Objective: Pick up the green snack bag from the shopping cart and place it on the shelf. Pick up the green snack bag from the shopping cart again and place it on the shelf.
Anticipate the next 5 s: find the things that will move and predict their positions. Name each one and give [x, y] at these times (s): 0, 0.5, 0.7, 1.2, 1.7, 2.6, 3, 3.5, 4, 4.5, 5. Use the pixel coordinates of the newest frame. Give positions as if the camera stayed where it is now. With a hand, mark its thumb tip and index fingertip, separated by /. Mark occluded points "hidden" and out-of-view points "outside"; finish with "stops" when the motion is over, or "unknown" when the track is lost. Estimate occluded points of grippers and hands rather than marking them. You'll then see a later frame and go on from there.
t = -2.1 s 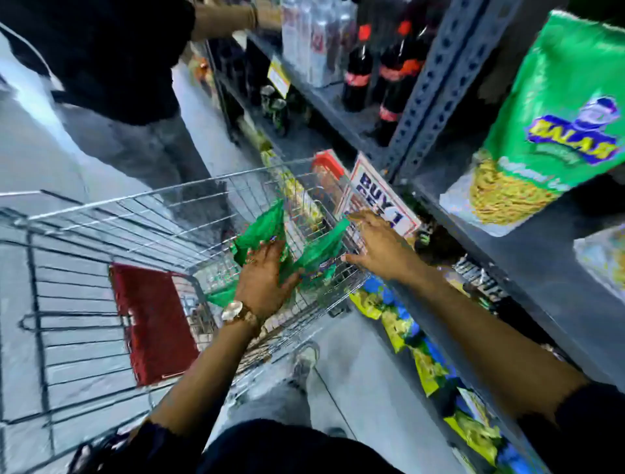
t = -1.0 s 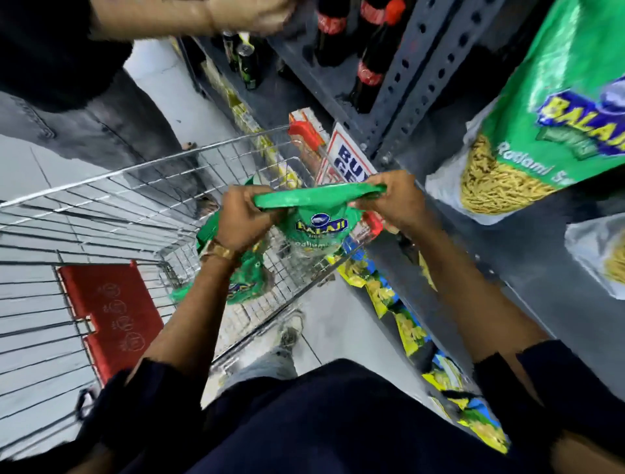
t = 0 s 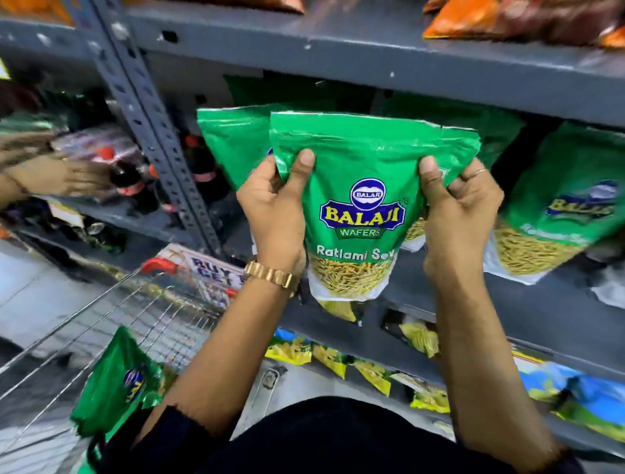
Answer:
green Balaji snack bag: [361, 205] [400, 207] [403, 212] [401, 203] stops
green Balaji snack bag: [109, 442] [109, 442] [109, 442] [109, 442] [109, 442] [148, 435] [142, 406] [212, 283] [491, 257] [547, 249] [511, 269]
left hand: [306, 156]/[306, 154] [364, 159]/[357, 146] [370, 171]/[352, 158] [286, 225]/[267, 208] [93, 390]/[55, 401] [150, 465]/[138, 473] [116, 430]/[113, 447] [157, 306]/[126, 354] [483, 259]/[435, 273] [569, 230]/[527, 246] [525, 249]/[515, 231]
right hand: [421, 162]/[427, 161] [459, 150]/[453, 182] [458, 173]/[475, 171] [327, 218]/[340, 195] [134, 369]/[138, 347] [155, 426]/[176, 409] [151, 392]/[169, 390] [227, 275]/[266, 294] [577, 264]/[578, 301] outside outside

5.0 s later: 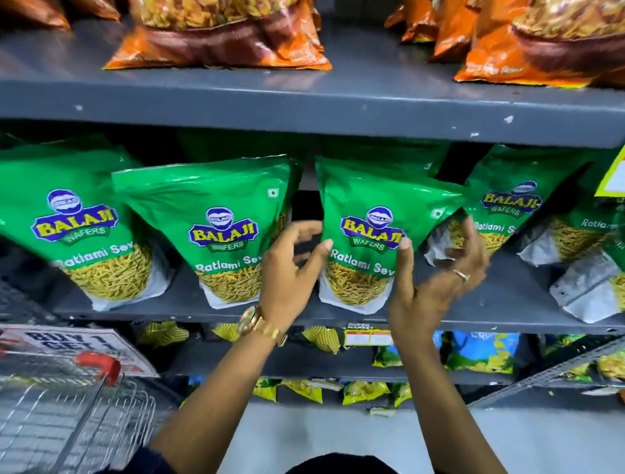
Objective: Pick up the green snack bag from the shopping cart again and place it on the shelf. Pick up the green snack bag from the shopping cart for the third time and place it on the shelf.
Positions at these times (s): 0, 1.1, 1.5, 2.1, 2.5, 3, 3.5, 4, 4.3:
green Balaji snack bag: outside outside outside outside [4, 294] [319, 280] [558, 294] [519, 247] [523, 250]
left hand: [328, 242]/[321, 227] outside outside outside outside [287, 262]/[254, 273] [551, 271]/[474, 266] [512, 227]/[457, 233] [514, 236]/[473, 231]
right hand: [409, 239]/[461, 226] outside outside outside [4, 295]/[46, 264] [331, 287]/[364, 258] [567, 291]/[604, 270] [530, 244]/[548, 232] [531, 252]/[544, 239]

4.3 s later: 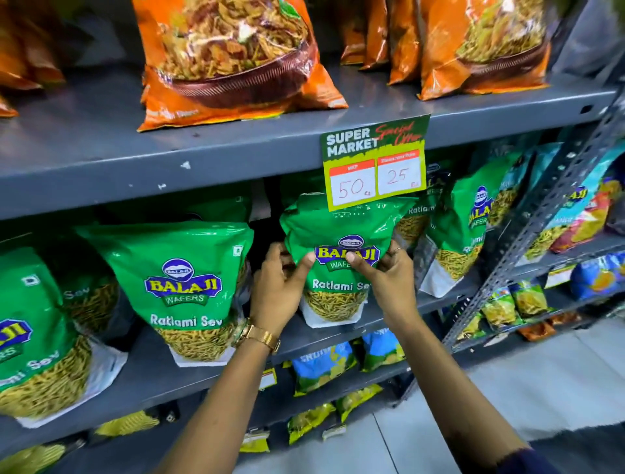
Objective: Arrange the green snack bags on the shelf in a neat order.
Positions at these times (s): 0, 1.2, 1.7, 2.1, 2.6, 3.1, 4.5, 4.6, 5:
green Balaji snack bag: [182, 288] [182, 288] [182, 288] [182, 288] [182, 288] [182, 288] [182, 288] [190, 281] [213, 274]
green Balaji snack bag: [340, 259] [345, 254] [345, 254] [345, 254] [345, 254] [339, 256] [355, 255] stops
green Balaji snack bag: [467, 220] [462, 213] [444, 213] [437, 216] [434, 232] stops
left hand: [321, 251]/[299, 252] [485, 264]/[423, 254] [457, 238]/[421, 240] [457, 238]/[426, 238] [451, 290]/[410, 257] [316, 276]/[312, 270] [166, 333]/[131, 317] [154, 325]/[149, 305] [173, 323]/[174, 307]
right hand: [350, 258]/[362, 242] [477, 227]/[449, 234] [473, 229]/[454, 224] [469, 231]/[456, 226] [465, 280]/[454, 251] [371, 283]/[365, 262] [234, 352]/[251, 307] [219, 337]/[244, 297] [232, 304]/[242, 286]

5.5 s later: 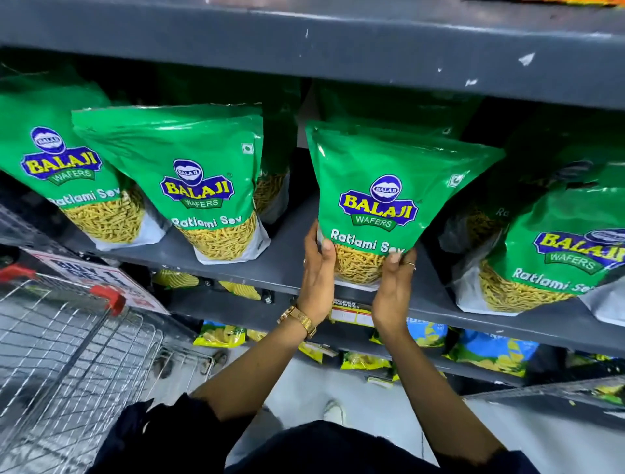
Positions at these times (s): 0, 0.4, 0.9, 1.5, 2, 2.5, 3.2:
green Balaji snack bag: [377, 203] [390, 208] stops
green Balaji snack bag: [68, 164] [68, 164] [68, 164] [68, 164] [84, 159] [82, 158] [66, 155]
left hand: [336, 234]/[326, 218] [209, 256]/[185, 240] [173, 208]/[191, 197] [121, 224]/[157, 201] [22, 205]/[60, 192] [22, 186]/[72, 180] [15, 198]/[50, 189]
right hand: [397, 246]/[398, 225] [301, 304]/[320, 255] [215, 212]/[240, 199] [173, 243]/[232, 219] [89, 184]/[148, 169] [76, 185]/[130, 175] [72, 185]/[139, 171]

